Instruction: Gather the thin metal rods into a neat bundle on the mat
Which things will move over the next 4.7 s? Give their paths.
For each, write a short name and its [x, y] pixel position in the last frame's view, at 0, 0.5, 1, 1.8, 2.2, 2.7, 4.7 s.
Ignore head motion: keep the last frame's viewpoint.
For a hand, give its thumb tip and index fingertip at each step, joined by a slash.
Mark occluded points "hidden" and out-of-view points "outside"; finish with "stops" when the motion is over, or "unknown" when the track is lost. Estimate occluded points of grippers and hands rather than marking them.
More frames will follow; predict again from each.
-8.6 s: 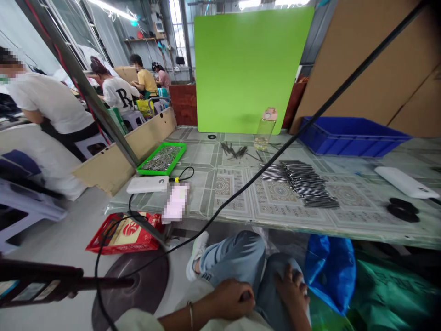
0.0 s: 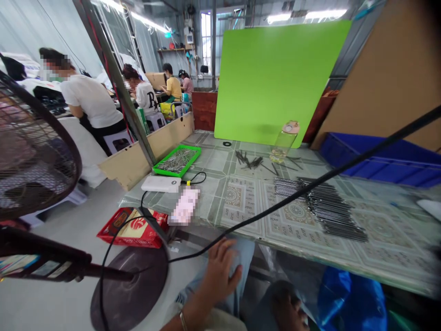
left hand: [235, 265]/[236, 254] [245, 274]/[240, 243] [240, 267]/[237, 241] [233, 260]/[237, 240] [234, 261]/[236, 240] [234, 262]/[236, 240] [182, 224]/[169, 213]

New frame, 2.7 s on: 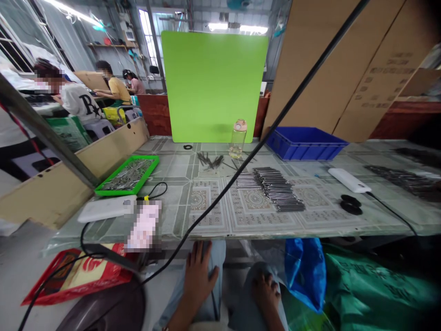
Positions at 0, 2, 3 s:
left hand: [210, 266]/[210, 243] [140, 251]/[121, 242] [150, 240]/[140, 226]

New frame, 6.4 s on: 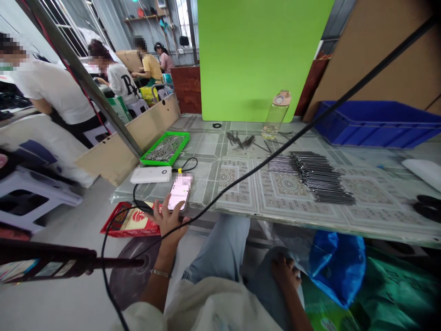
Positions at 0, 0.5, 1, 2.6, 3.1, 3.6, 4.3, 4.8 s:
left hand: [190, 214]/[183, 202] [182, 210]/[171, 199] [187, 214]/[178, 200] [183, 206]/[174, 194] [185, 206]/[176, 195] [178, 208]/[168, 196] [197, 262]/[201, 250] [174, 214]/[166, 202]

